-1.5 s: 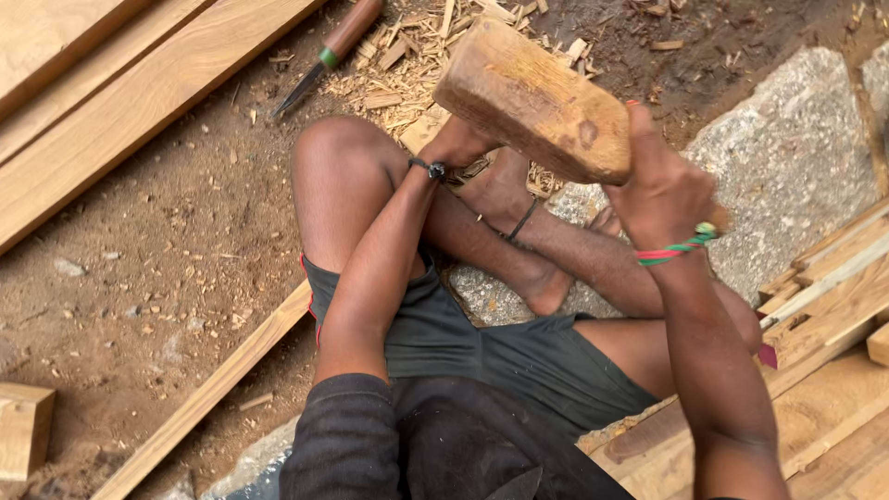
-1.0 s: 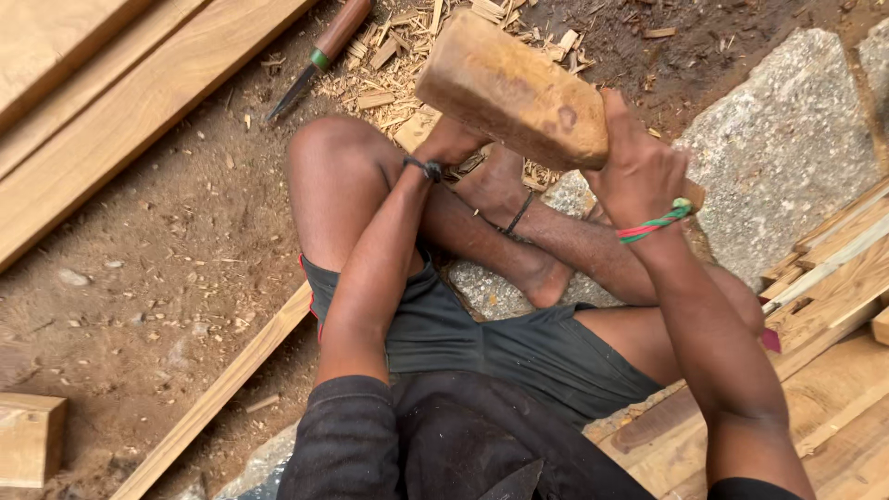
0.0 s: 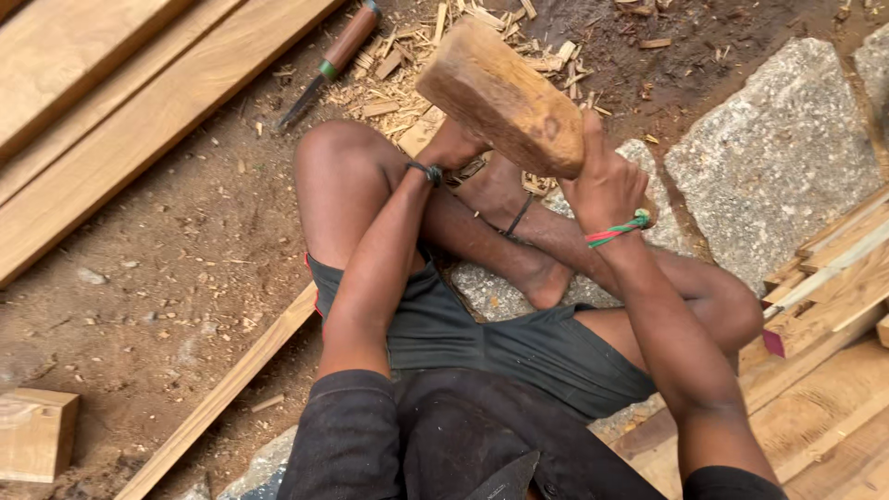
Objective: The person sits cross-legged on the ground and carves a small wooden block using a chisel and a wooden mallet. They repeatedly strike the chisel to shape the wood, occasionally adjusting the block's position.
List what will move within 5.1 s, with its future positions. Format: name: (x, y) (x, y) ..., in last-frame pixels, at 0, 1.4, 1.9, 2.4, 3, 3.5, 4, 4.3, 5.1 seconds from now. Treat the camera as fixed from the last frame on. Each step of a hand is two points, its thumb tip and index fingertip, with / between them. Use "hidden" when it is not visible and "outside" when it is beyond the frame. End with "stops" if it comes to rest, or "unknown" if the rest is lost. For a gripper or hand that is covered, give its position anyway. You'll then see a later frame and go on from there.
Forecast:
wooden mallet: (517, 111) (595, 142) (593, 143) (583, 143) (593, 141) (589, 140) (587, 144) (587, 147) (564, 146)
wide chisel with wooden handle: hidden (483, 89) (472, 98) (475, 95) (465, 96) (471, 94) (477, 92) (476, 92) (479, 105)
left hand: (509, 139)/(505, 108) (507, 99)/(496, 95) (499, 105)/(489, 106) (504, 99)/(492, 100) (495, 100)/(484, 102) (501, 100)/(491, 99) (503, 101)/(495, 94) (501, 100)/(494, 97) (505, 106)/(495, 104)
right hand: (564, 176)/(592, 107) (559, 199)/(581, 184) (559, 199)/(583, 183) (554, 198)/(584, 183) (557, 196)/(584, 181) (555, 194)/(587, 180) (552, 199)/(583, 181) (552, 199)/(583, 182) (545, 206)/(588, 169)

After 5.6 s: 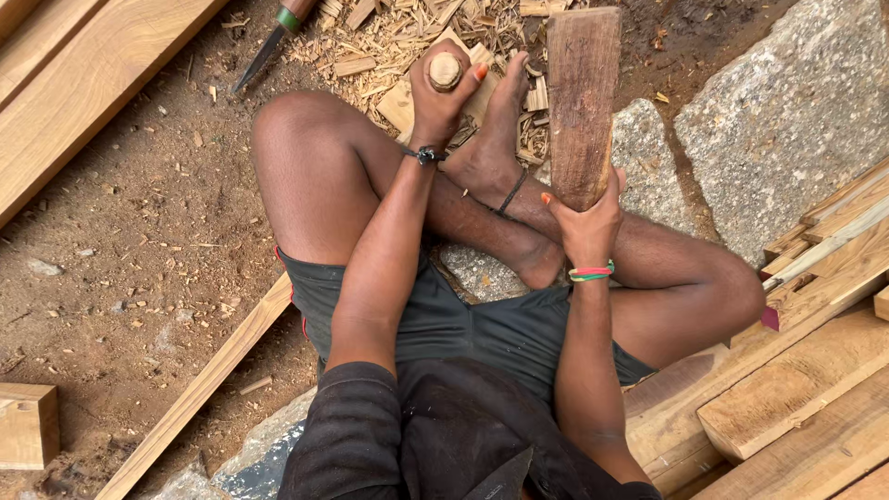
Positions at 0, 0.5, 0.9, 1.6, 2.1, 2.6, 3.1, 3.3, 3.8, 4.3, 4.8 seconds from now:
wooden mallet: (582, 128) (560, 127) (589, 105) (536, 80) (554, 49) (612, 28) (565, 71) (562, 86) (564, 86) (640, 118) (610, 91)
wide chisel with wooden handle: (443, 71) (444, 72) (462, 74) (469, 86) (474, 94) (486, 79) (465, 65) (457, 60) (434, 45) (513, 96) (532, 103)
left hand: (481, 69)/(468, 73) (481, 67)/(466, 77) (498, 77)/(485, 76) (492, 98)/(483, 68) (512, 98)/(499, 72) (517, 95)/(504, 85) (519, 106)/(511, 82) (510, 110)/(500, 79) (466, 52)/(459, 46) (524, 128)/(532, 102) (507, 58)/(464, 19)
right hand: (543, 195)/(596, 160) (539, 197)/(596, 157) (581, 174)/(643, 125) (584, 142)/(626, 53) (602, 109)/(676, 32) (626, 113)/(706, 30) (589, 136)/(663, 61) (604, 150)/(652, 73) (602, 164)/(644, 93) (639, 174)/(684, 134) (608, 140)/(655, 109)

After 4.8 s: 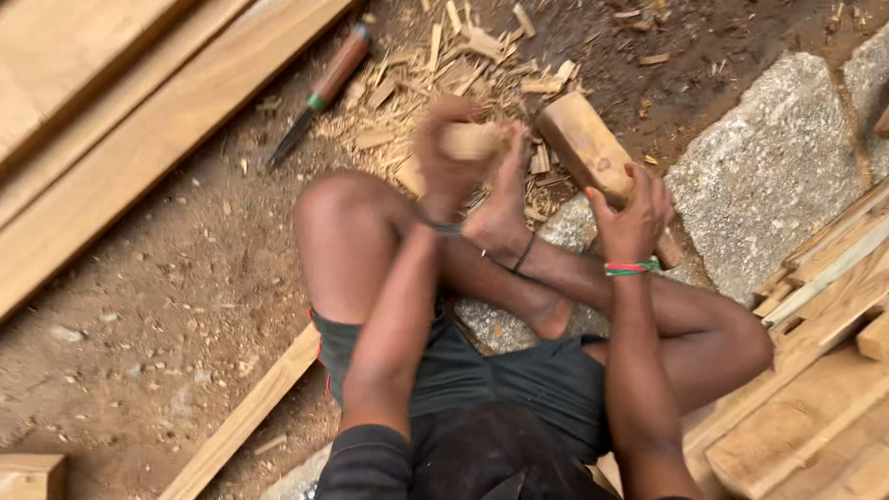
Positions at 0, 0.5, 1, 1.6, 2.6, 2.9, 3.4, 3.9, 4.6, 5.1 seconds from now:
wide chisel with wooden handle: (526, 168) (547, 177) (559, 199) (545, 190) (542, 182) (514, 167) (516, 189) (522, 183) (515, 195) (516, 197)
left hand: (506, 136)/(468, 105) (603, 194)/(604, 186) (579, 190)/(581, 164) (568, 164)/(554, 167) (564, 176)/(551, 157) (556, 160)/(544, 148) (555, 182)/(541, 169) (562, 170)/(545, 160) (570, 171)/(553, 170) (558, 184)/(532, 161)
right hand: (591, 194)/(631, 168) (568, 196)/(578, 186) (573, 178)/(577, 164) (545, 179)/(543, 160) (586, 161)/(569, 134) (612, 105)/(619, 72) (491, 118)/(509, 138) (527, 80)/(524, 120) (496, 151)/(530, 165) (469, 161)/(502, 166)

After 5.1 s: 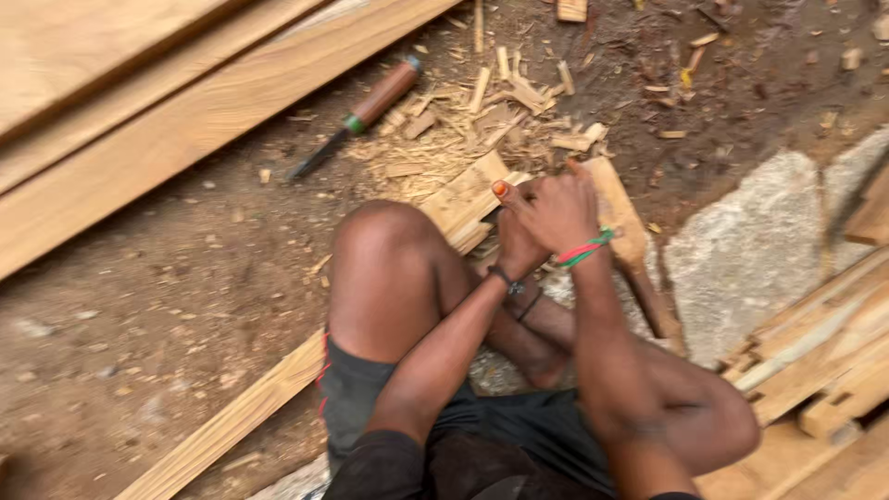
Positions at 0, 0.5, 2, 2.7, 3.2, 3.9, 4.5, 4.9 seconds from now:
wide chisel with wooden handle: (521, 222) (562, 241) (515, 215) (538, 213) (560, 259) (526, 219) (547, 210) (526, 207)
left hand: (564, 217)/(542, 190) (617, 282)/(611, 279) (578, 225)/(563, 216) (577, 207)/(557, 205) (615, 283)/(612, 273) (579, 226)/(570, 218) (588, 210)/(581, 192) (578, 217)/(565, 207)
right hand: (496, 191)/(521, 197) (595, 259)/(581, 242) (516, 163)/(524, 168) (597, 185)/(584, 183) (594, 260)/(578, 245) (527, 196)/(531, 199) (564, 140)/(557, 129) (539, 169)/(543, 167)

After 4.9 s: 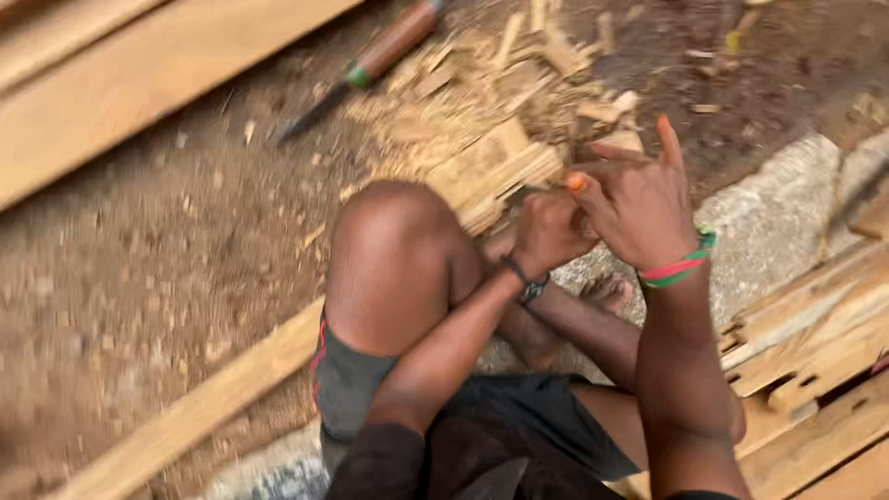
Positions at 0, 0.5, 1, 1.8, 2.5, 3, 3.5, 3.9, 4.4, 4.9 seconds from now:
wide chisel with wooden handle: (545, 211) (538, 231) (567, 221) (555, 227) (542, 212) (571, 210) (563, 211) (520, 194) (638, 303) (576, 307)
left hand: (598, 230)/(586, 218) (602, 237)/(592, 209) (610, 228)/(595, 216) (608, 244)/(602, 233) (604, 233)/(597, 225) (608, 223)/(605, 201) (597, 218)/(588, 205) (583, 212)/(568, 182) (664, 319)/(667, 303) (438, 301)/(402, 273)
right hand: (579, 187)/(579, 180) (560, 212)/(559, 208) (618, 204)/(590, 199) (584, 229)/(573, 220) (578, 206)/(570, 199) (686, 171)/(638, 144) (620, 199)/(593, 173) (526, 181)/(536, 173) (683, 408)/(717, 322) (563, 347)/(554, 320)

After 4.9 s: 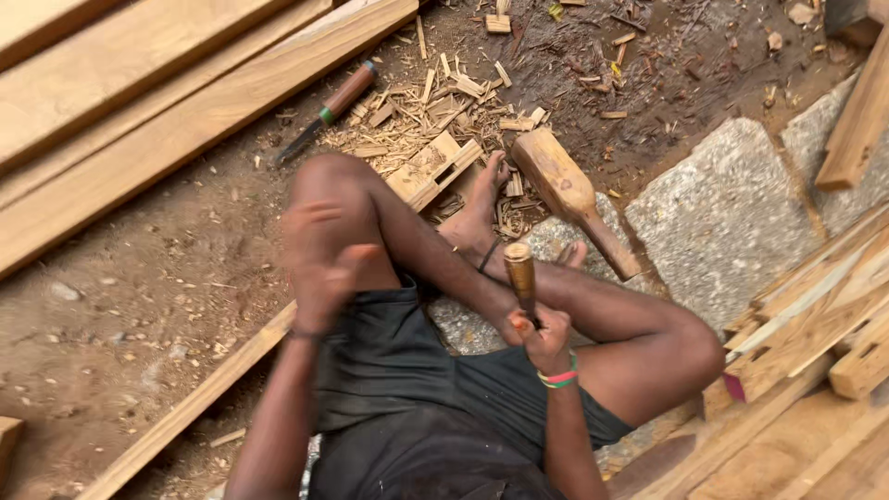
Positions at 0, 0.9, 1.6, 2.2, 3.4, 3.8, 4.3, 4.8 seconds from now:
wide chisel with wooden handle: (524, 289) (588, 378) (564, 397) (611, 383) (660, 187) (649, 233) (644, 224) (642, 239)
narrow chisel with green collar: (328, 114) (328, 114) (328, 114) (328, 114) (328, 114) (328, 114) (367, 86) (380, 56)
long narrow wooden plank with notched end: (282, 325) (300, 309) (283, 322) (278, 314) (293, 349) stops
left hand: (372, 245)/(338, 216) (302, 316)/(294, 297) (309, 315)/(292, 297) (290, 294)/(285, 288) (306, 357)/(286, 334) (288, 216)/(272, 212) (365, 119)/(339, 99) (382, 92)/(367, 71)
right hand: (517, 320)/(518, 316) (560, 402)/(558, 394) (545, 411)/(547, 400) (574, 390)/(570, 381) (646, 204)/(657, 214) (644, 245)/(654, 248) (636, 223)/(644, 237) (570, 253)/(601, 235)

